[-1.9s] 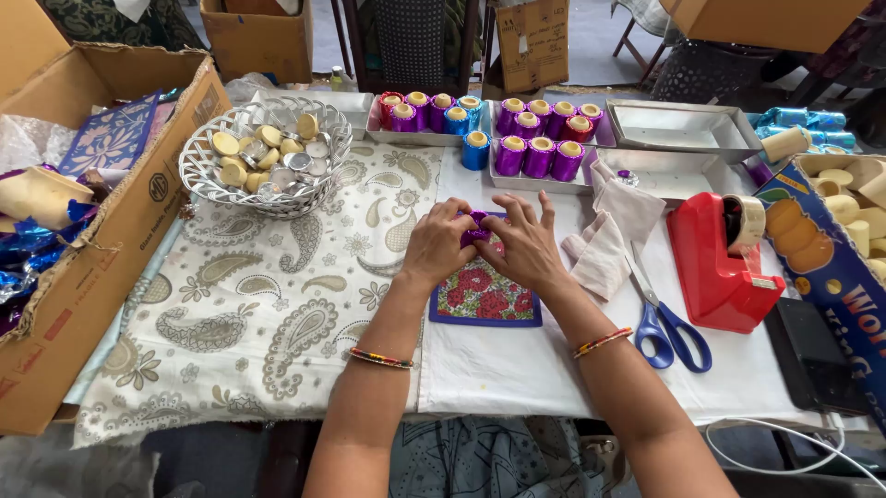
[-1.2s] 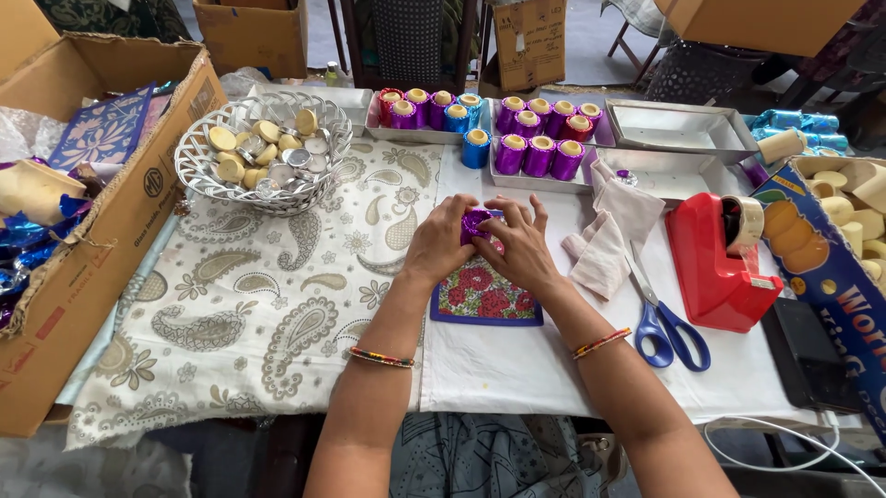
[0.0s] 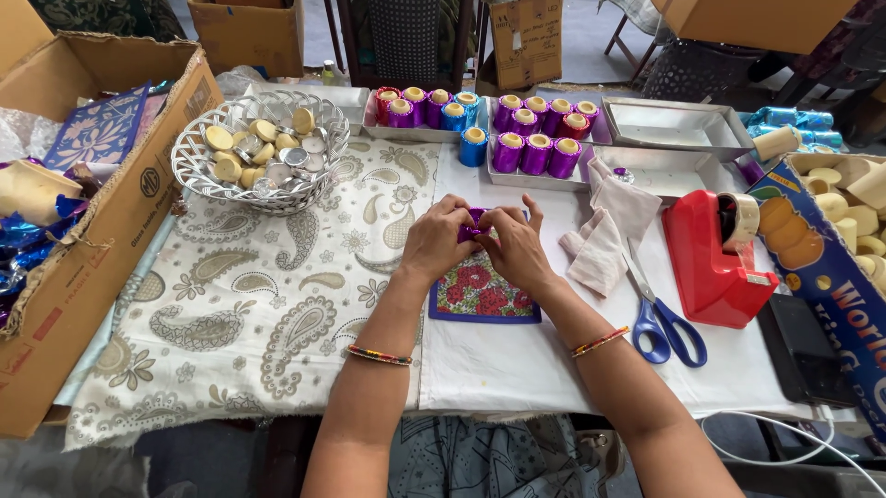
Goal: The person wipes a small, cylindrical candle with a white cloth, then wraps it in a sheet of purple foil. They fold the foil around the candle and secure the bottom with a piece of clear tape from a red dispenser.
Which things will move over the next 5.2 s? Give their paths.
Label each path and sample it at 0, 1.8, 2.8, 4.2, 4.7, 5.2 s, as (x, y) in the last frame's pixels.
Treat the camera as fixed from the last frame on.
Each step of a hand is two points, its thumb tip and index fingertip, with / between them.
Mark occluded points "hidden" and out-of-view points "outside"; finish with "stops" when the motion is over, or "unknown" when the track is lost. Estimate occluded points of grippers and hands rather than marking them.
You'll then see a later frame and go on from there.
small round wax insert: hidden hidden hidden (731, 143) (586, 185) (478, 216)
left hand: (478, 245)/(470, 227) (480, 245)/(471, 224) (481, 244)/(472, 223) (481, 245)/(475, 224) (475, 237)/(457, 203) (482, 245)/(466, 180)

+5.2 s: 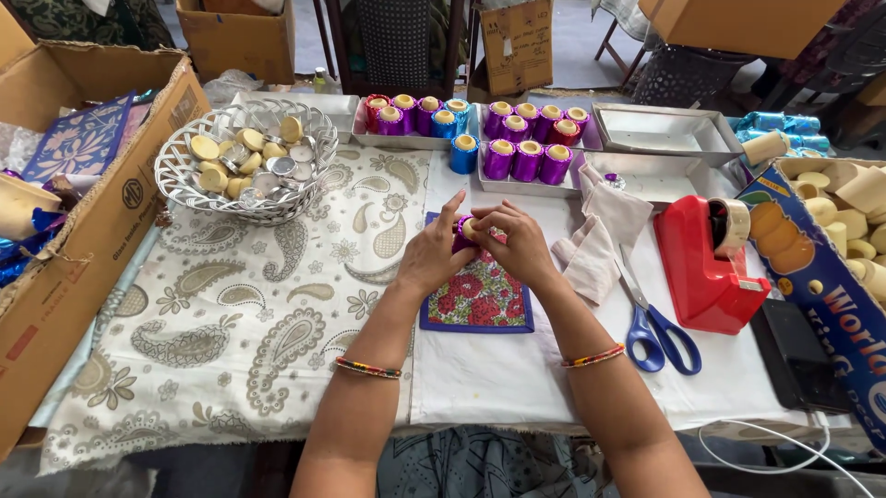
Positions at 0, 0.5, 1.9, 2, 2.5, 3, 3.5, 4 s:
purple foil-wrapped candle: (465, 234) (467, 234) (475, 237) (473, 237) (473, 234) (477, 234) (531, 151) (543, 110)
small round wax insert: (472, 227) (470, 229) (476, 230) (475, 230) (475, 227) (516, 186) (558, 145) (548, 97)
left hand: (476, 256)/(460, 190) (480, 258)/(464, 194) (480, 259)/(470, 198) (480, 260)/(467, 194) (480, 259)/(467, 192) (478, 259)/(468, 195) (493, 265)/(468, 191) (491, 273)/(482, 201)
right hand: (472, 234)/(474, 226) (479, 235)/(472, 227) (544, 203)/(574, 182) (503, 218)/(503, 201) (471, 252)/(468, 229) (471, 253)/(465, 229) (534, 156)/(560, 133) (546, 113)/(578, 84)

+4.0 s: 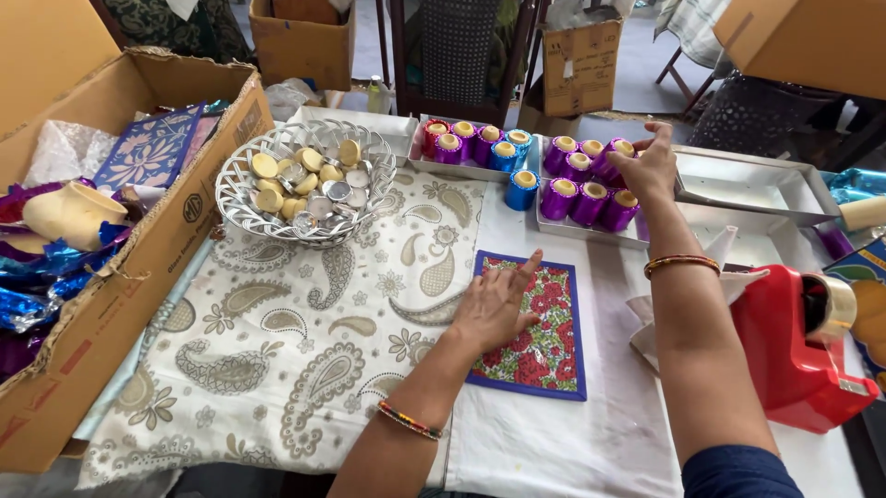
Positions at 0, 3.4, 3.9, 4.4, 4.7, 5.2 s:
purple foil-wrapped candle: (615, 160) (626, 196) stops
small round wax insert: (622, 148) (625, 188) stops
cream cylindrical candle: hidden hidden (512, 269) (510, 262) (519, 275) (533, 297)
white cloth: (699, 284) (699, 284) (699, 284) (617, 231) (530, 312) (553, 328)
left hand: (537, 324)/(535, 249) (537, 325)/(540, 284) (549, 288)/(517, 232) (532, 282)/(507, 245) (523, 287)/(525, 278) (543, 306)/(541, 274)
right hand: (611, 156)/(650, 127) outside (592, 224)/(620, 206) (616, 246)/(624, 227) (533, 266)/(523, 252) (553, 258)/(543, 258)

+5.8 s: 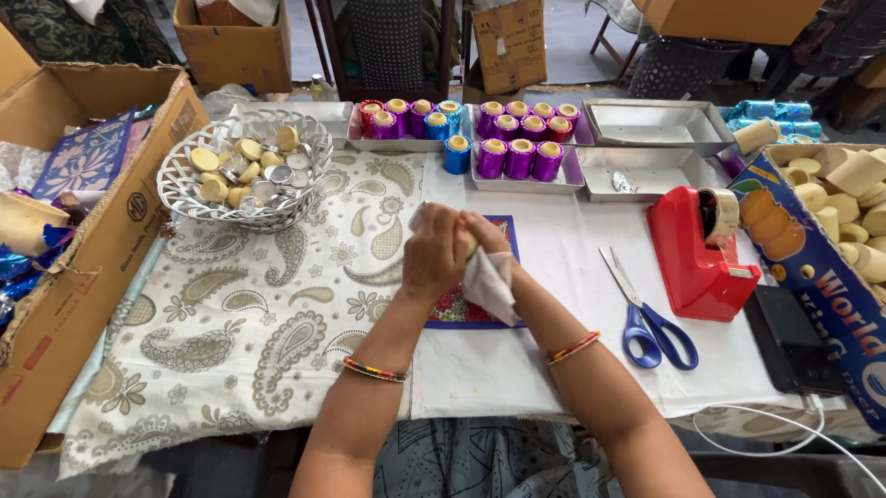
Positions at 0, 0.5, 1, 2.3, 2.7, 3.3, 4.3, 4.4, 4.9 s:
cream cylindrical candle: (467, 243) hidden hidden (464, 217) (457, 221) (452, 225) hidden hidden hidden
white cloth: (486, 275) (463, 275) (455, 242) (475, 251) (469, 245) (470, 253) (457, 222) (468, 231) (464, 229)
left hand: (458, 224)/(452, 219) (443, 216)/(441, 212) (431, 209)/(437, 209) (457, 214)/(452, 217) (447, 211)/(453, 218) (438, 212)/(444, 222) stops
right hand: (465, 214)/(454, 220) (455, 217)/(446, 221) (446, 232)/(447, 220) (476, 201)/(474, 199) (463, 207)/(469, 198) (455, 220)/(462, 199) (443, 232)/(457, 203) stops

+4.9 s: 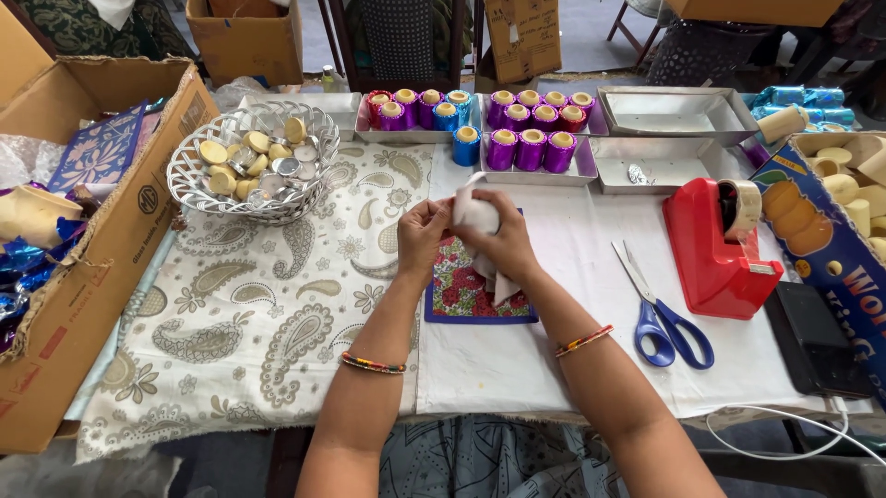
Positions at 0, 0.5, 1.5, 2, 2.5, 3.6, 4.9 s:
white cloth: (479, 221) (472, 227) (488, 250) (480, 236) (476, 223) (470, 224) (483, 227)
right hand: (457, 231)/(470, 198) (449, 237)/(468, 199) (466, 215)/(475, 193) (455, 231)/(467, 197) (457, 232)/(469, 190) (453, 237)/(463, 195) (462, 224)/(472, 189)

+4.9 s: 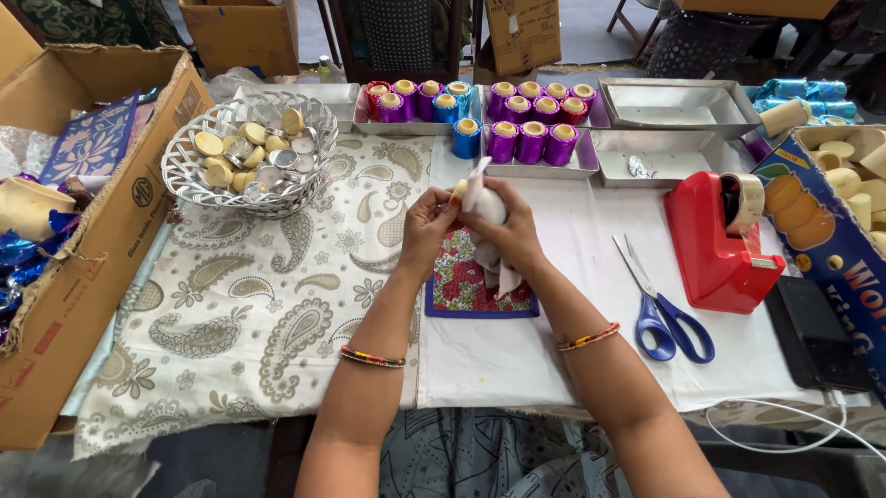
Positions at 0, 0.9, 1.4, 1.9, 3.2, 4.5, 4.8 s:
cream cylindrical candle: (461, 192) (456, 187) (460, 189) (459, 191) (468, 207) (480, 205) (468, 188)
white cloth: (486, 221) (480, 224) (485, 232) (484, 232) (484, 251) (489, 252) (481, 248)
left hand: (456, 199)/(460, 200) (445, 196)/(444, 207) (456, 202)/(447, 174) (448, 195)/(446, 170) (471, 211)/(469, 199) (484, 215)/(465, 189) (466, 199)/(455, 179)
right hand: (465, 217)/(475, 183) (461, 215)/(477, 176) (471, 203)/(478, 189) (477, 200)/(477, 188) (482, 195)/(480, 192) (504, 185)/(502, 180) (480, 192)/(487, 175)

